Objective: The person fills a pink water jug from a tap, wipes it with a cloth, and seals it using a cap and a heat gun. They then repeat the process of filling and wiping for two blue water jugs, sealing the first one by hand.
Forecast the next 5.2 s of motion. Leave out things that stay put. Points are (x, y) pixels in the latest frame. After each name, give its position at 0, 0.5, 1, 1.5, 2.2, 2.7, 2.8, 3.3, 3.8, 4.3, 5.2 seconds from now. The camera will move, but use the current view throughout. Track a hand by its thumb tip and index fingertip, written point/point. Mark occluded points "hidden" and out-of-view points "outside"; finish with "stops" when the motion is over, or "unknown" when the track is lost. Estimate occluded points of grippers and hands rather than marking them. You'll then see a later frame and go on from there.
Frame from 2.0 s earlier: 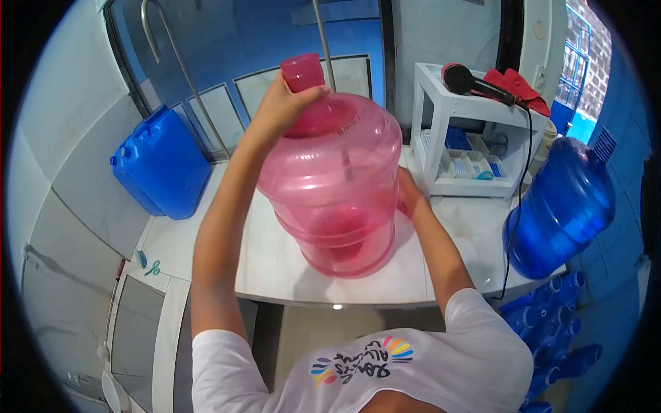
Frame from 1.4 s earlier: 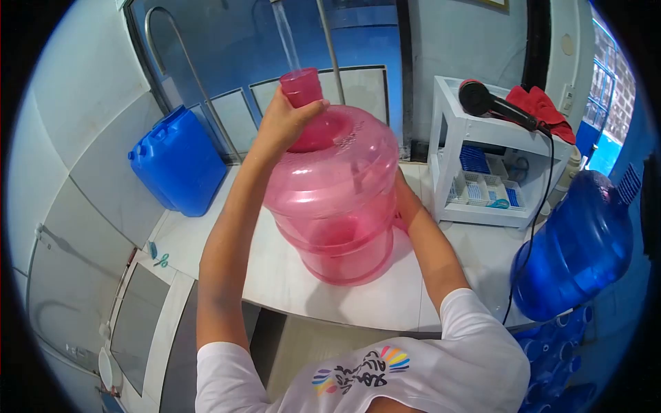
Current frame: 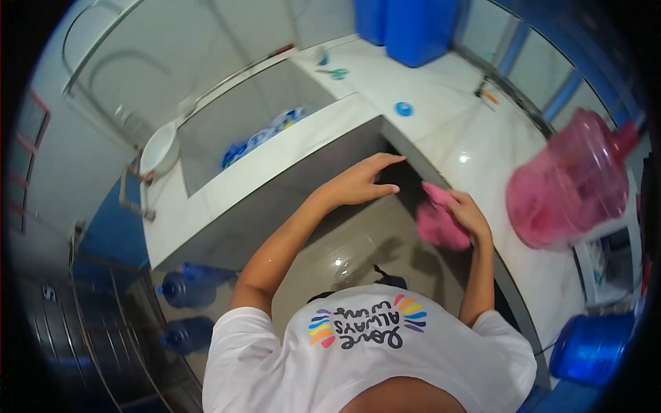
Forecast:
pink cloth: (441, 220) (241, 94) (247, 88) (247, 91) (224, 68) (239, 80) (244, 76) (234, 81) (248, 67) (238, 102) (336, 72)
left hand: (399, 192)/(404, 159) (225, 88)/(223, 87) (240, 78)/(243, 79) (240, 70)/(243, 69) (201, 54)/(203, 54) (232, 82)/(245, 78) (230, 76)/(242, 71) (228, 78)/(233, 74) (248, 51)/(245, 59) (279, 98)/(274, 101) (323, 39)/(329, 39)
right hand: (444, 199)/(440, 202) (236, 81)/(231, 83) (233, 64)/(231, 67) (231, 63)/(232, 66) (237, 86)/(234, 84) (237, 73)/(228, 70) (242, 65)/(240, 63) (224, 78)/(225, 75) (237, 64)/(231, 69) (243, 100)/(242, 104) (356, 94)/(365, 87)

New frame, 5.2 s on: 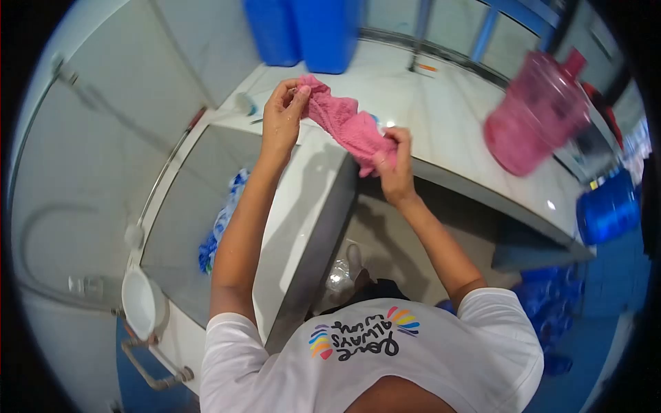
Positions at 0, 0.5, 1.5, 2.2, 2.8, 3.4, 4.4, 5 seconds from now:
pink cloth: (347, 125) (479, 194) (499, 237) (508, 235) (523, 227) (546, 232) (532, 126) (541, 70)
left hand: (309, 86)/(311, 82) (511, 160)/(505, 154) (474, 207)/(475, 208) (468, 187)/(470, 189) (504, 195)/(502, 172) (555, 214)/(554, 200) (544, 143)/(542, 119) (547, 58)/(546, 50)
right hand: (389, 144)/(390, 130) (472, 227)/(481, 218) (543, 235)/(539, 229) (553, 248)/(551, 242) (561, 229)/(555, 226) (561, 232)/(549, 216) (571, 142)/(563, 132) (570, 145)/(565, 136)

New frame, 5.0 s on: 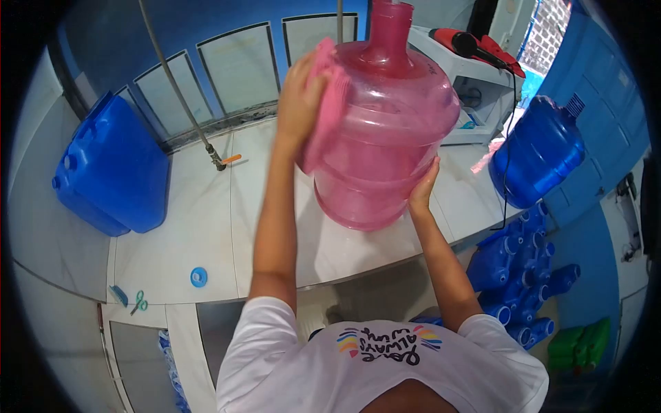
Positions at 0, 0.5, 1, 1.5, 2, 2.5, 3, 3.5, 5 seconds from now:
pink cloth: (325, 103) (333, 86) (301, 135) (306, 153) (344, 188) (415, 182) (456, 114) (468, 87) hidden
left hand: (324, 72)/(324, 54) (355, 51)/(356, 42) (326, 110)/(327, 101) (330, 140)/(309, 110) (387, 185)/(356, 159) (450, 184)/(439, 159) (442, 184)/(447, 167) (387, 117)/(349, 98) unknown
right hand: (443, 159)/(430, 143) (442, 159)/(431, 144) (440, 159)/(429, 147) (440, 159)/(429, 147) (440, 158)/(432, 146) (448, 178)/(442, 160) (450, 135)/(455, 103) (466, 102)/(465, 83) unknown

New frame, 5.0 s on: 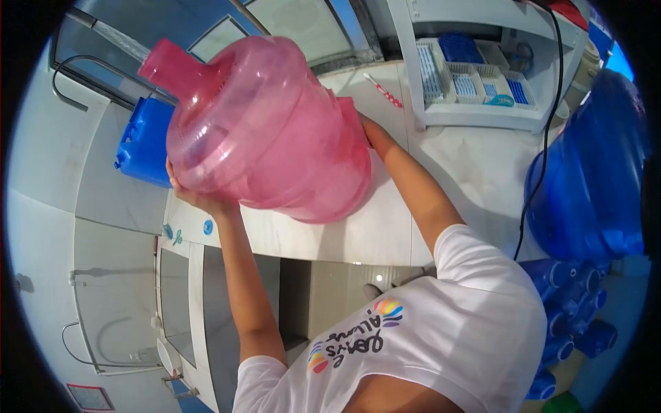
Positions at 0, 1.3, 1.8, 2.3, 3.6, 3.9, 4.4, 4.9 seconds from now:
pink cloth: hidden (263, 208) (275, 212) (236, 190) (212, 129) (216, 57) (243, 156) (268, 189)

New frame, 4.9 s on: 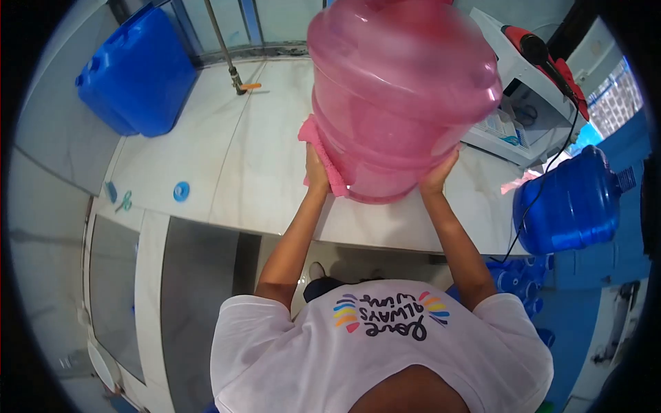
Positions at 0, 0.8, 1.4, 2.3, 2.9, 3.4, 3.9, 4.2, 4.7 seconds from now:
pink cloth: (321, 153) (426, 173) (484, 139) (429, 100) (411, 186) (401, 180) (483, 132) (389, 193) (390, 183)
left hand: (317, 139)/(322, 129) (454, 169)/(449, 157) (483, 171)/(499, 151) (447, 158)/(382, 137) (424, 161)/(363, 138) (398, 182)/(361, 138) (384, 184)/(359, 140) (345, 216)/(337, 165) (418, 237)/(402, 215)
right hand: (459, 145)/(446, 126) (478, 146)/(462, 125) (496, 155)/(476, 125) (410, 68)/(401, 56) (410, 190)/(422, 170) (401, 200)/(404, 175) (461, 133)/(479, 103) (385, 201)/(377, 188) (400, 212)/(388, 205)

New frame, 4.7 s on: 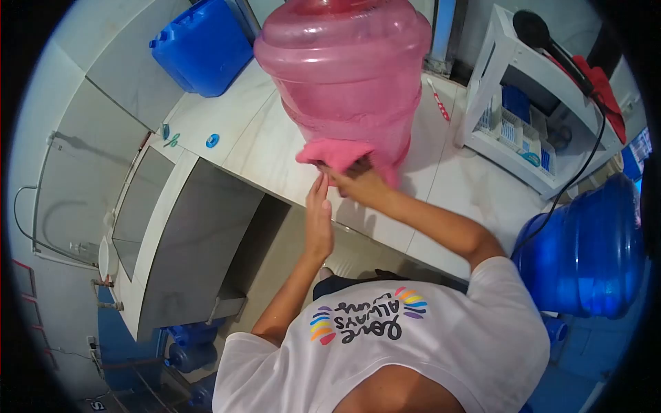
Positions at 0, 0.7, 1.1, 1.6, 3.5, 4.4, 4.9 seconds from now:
pink cloth: (343, 157) (320, 134) (310, 124) (271, 144) (284, 153) stops
blue bottle cap: (213, 140) (213, 140) (213, 140) (213, 140) (110, 193) (251, 154) (283, 139)
left hand: (328, 201)/(330, 182) (294, 40)/(312, 35) (302, 98)/(318, 95) (251, 120)/(255, 115) (107, 184)/(109, 185) (248, 153)/(255, 149) (281, 134)/(287, 134)
right hand: (341, 183)/(327, 172) (398, 143)/(414, 131) (394, 139)/(413, 130) (395, 141)/(407, 131) (118, 184)/(119, 184) (379, 215)/(378, 212) (433, 109)/(430, 109)

